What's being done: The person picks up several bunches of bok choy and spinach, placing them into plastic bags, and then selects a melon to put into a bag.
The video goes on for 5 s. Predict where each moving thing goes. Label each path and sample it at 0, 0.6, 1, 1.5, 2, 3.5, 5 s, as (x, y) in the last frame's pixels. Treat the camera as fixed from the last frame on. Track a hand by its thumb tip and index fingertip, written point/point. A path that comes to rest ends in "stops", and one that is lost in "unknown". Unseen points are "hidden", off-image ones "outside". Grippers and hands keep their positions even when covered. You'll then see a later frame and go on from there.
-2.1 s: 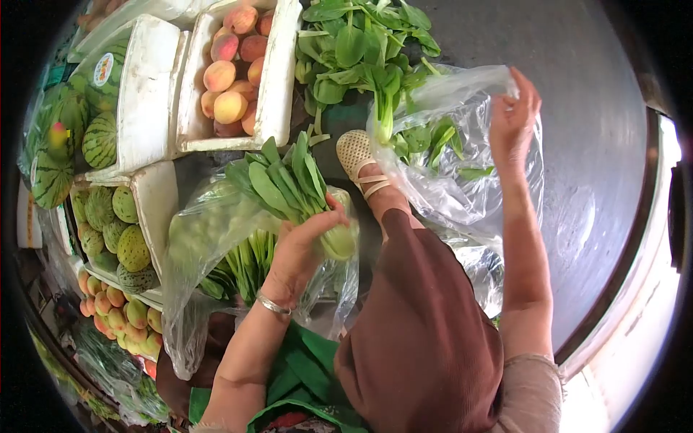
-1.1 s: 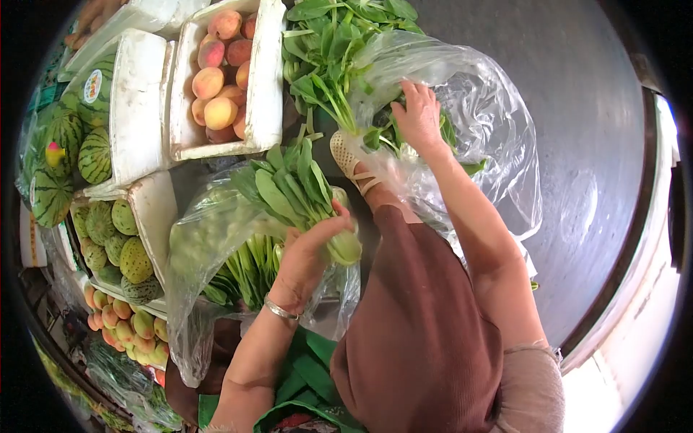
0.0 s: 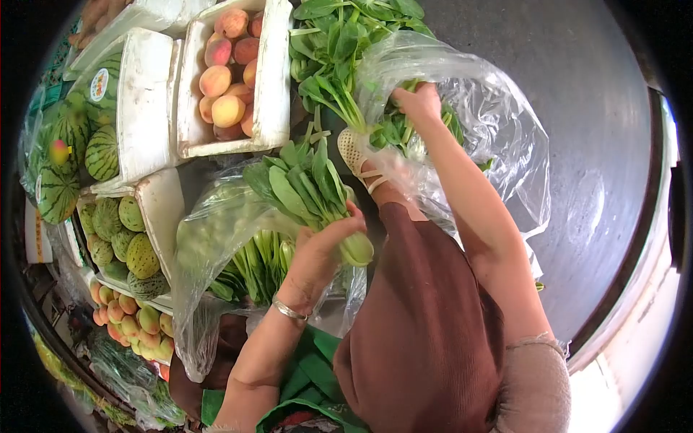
bunch of bok choy: (312, 197) (303, 193) (301, 170) (289, 181) (261, 191) (267, 186) (278, 195)
head of bok choy: (417, 108) (424, 122) (334, 115) (291, 165) (259, 174) (282, 175) hidden
bok choy leaf: hidden hidden hidden (369, 117) (387, 23) hidden hidden
left hand: (356, 220)/(355, 208) (342, 207)/(344, 190) (347, 175)/(340, 149) (318, 171)/(327, 156) (282, 193)/(280, 174) (307, 192)/(311, 172) (292, 206)/(311, 192)
right hand: (397, 89)/(418, 84) (432, 169)/(440, 141) (372, 182)/(374, 149) (360, 166)/(353, 156) (382, 50)/(381, 48) (365, 115)/(351, 119) (437, 131)/(435, 121)

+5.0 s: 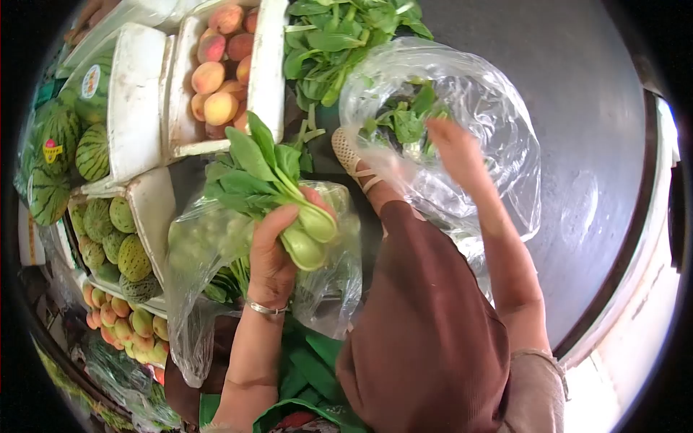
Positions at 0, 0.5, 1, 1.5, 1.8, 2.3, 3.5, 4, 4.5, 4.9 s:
bunch of bok choy: (273, 195) (299, 209) (300, 209) (302, 206) (310, 210) (317, 208) (310, 206) (277, 212) (149, 379) (193, 351)
handful of loose green leaves: (406, 119) (406, 119) (406, 119) (424, 124) (439, 127) (425, 125) (405, 130) (424, 132) hidden hidden
clear plastic bag: (444, 135) (463, 139) (468, 138) (445, 108) stops
left hand: (288, 206)/(307, 192) (314, 235)/(328, 194) (318, 232)/(328, 201) (323, 231)/(333, 199) (326, 234)/(334, 204) (326, 226)/(335, 196) (331, 232)/(339, 202) (307, 235)/(317, 201) (235, 386)/(194, 343) (197, 372)/(147, 358)
right hand: (434, 130)/(431, 120) (416, 202)/(409, 187) (457, 176)/(458, 168) (441, 145)/(432, 147) (454, 153)/(447, 147) (437, 151)/(440, 137) (381, 112)/(389, 88) (430, 141)/(439, 115) outside/(165, 391) (201, 365)/(185, 338)

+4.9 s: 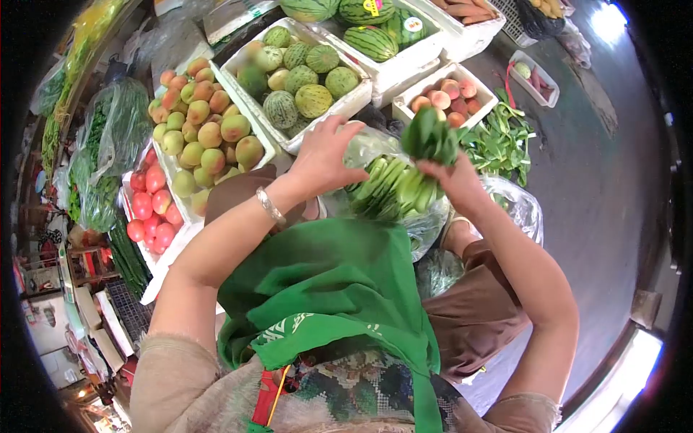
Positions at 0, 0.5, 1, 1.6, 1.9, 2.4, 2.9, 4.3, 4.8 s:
plastic bag of bok choy: (384, 189) (379, 171) (383, 175) (388, 187) (388, 186) (370, 167) (375, 185) (358, 185) (411, 142)
left hand: (365, 171)/(367, 125) (343, 145)/(352, 120) (352, 134)/(359, 117) (354, 145)/(365, 131) (358, 148)/(369, 136) (395, 219)/(409, 182) (402, 208)/(406, 169) (420, 203)/(417, 190) (389, 255)/(401, 247)
right hand: (421, 165)/(421, 151) (347, 176)/(338, 159) (366, 197)/(353, 183) (396, 235)/(395, 225) (425, 239)/(423, 235) (427, 193)/(421, 188) (440, 184)/(437, 178) (407, 183)/(398, 174) (444, 69)/(432, 72)

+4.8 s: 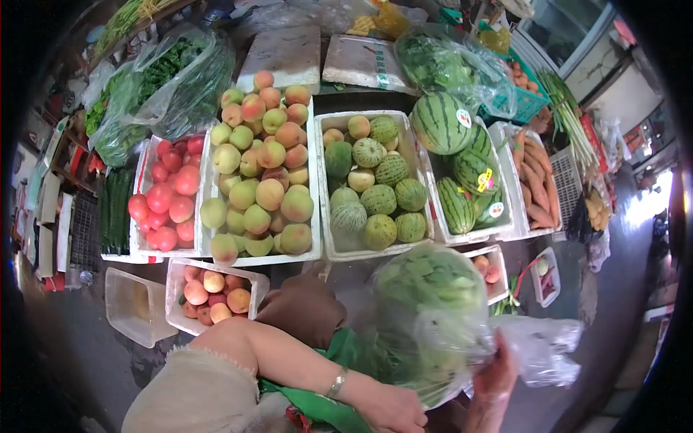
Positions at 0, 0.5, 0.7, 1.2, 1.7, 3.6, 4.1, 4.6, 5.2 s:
plastic bag of bok choy: (431, 319) (437, 180) (411, 98) (364, 61) (356, 54) (374, 60) (374, 65) (381, 67) (381, 67)
left hand: outside (414, 391)/(418, 387) (422, 372)/(427, 367) (421, 349)/(432, 344) (417, 356)/(419, 346) (347, 312)/(396, 304) (345, 322)/(394, 323) (415, 385)/(414, 377) (400, 397)/(415, 396)
right hand: (501, 335)/(493, 327) (529, 59)/(509, 56) outside (389, 12)/(386, 16) (375, 71)/(376, 42) (420, 69)/(423, 63) (388, 121)/(385, 98) (420, 201)/(424, 170) outside

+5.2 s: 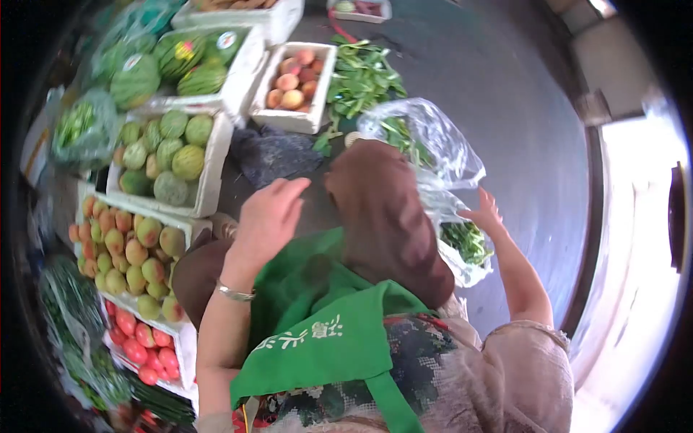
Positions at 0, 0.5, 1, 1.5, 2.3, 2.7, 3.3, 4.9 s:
clear plastic bag: (424, 141) (424, 141) (426, 139) (418, 130) (386, 121) (381, 123) (378, 120) (432, 97)
left hand: (297, 202)/(304, 183) (405, 250)/(417, 231) (408, 238)/(419, 223) (404, 232)/(421, 222) (409, 231)/(423, 221) (395, 233)/(421, 218) (379, 234)/(408, 228) (401, 240)/(420, 219)
right hand: (458, 215)/(481, 186) (426, 245)/(438, 223) (410, 172)/(419, 146) (395, 113)/(385, 107) (416, 119)/(418, 109) (373, 139)/(376, 123) (353, 98)/(356, 82) (477, 51)/(472, 50)

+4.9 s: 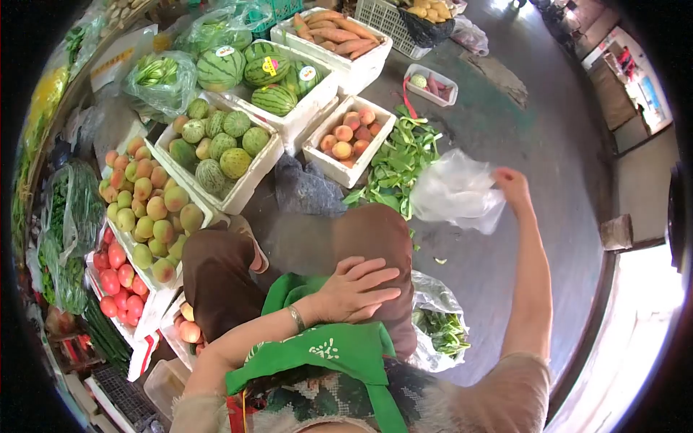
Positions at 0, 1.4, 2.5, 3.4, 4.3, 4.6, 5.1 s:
clear plastic bag: (458, 192) (292, 225) (301, 197) (293, 265) (292, 216) stops
small pale striped melon: (194, 131) (194, 131) (194, 131) (194, 131) (198, 127) (198, 132) (196, 152)
left hand: (375, 301)/(397, 290) (267, 256)/(268, 236) (270, 233)/(268, 221) (273, 229)/(290, 231) (200, 139)/(193, 115) (201, 145)/(195, 124) (192, 159)/(184, 152)
right hand: (509, 160)/(505, 159) (317, 158)/(334, 138) (296, 270)/(285, 266) (295, 229)/(294, 219) (308, 238)/(308, 234) (304, 236)/(304, 234) (304, 240)/(303, 236)

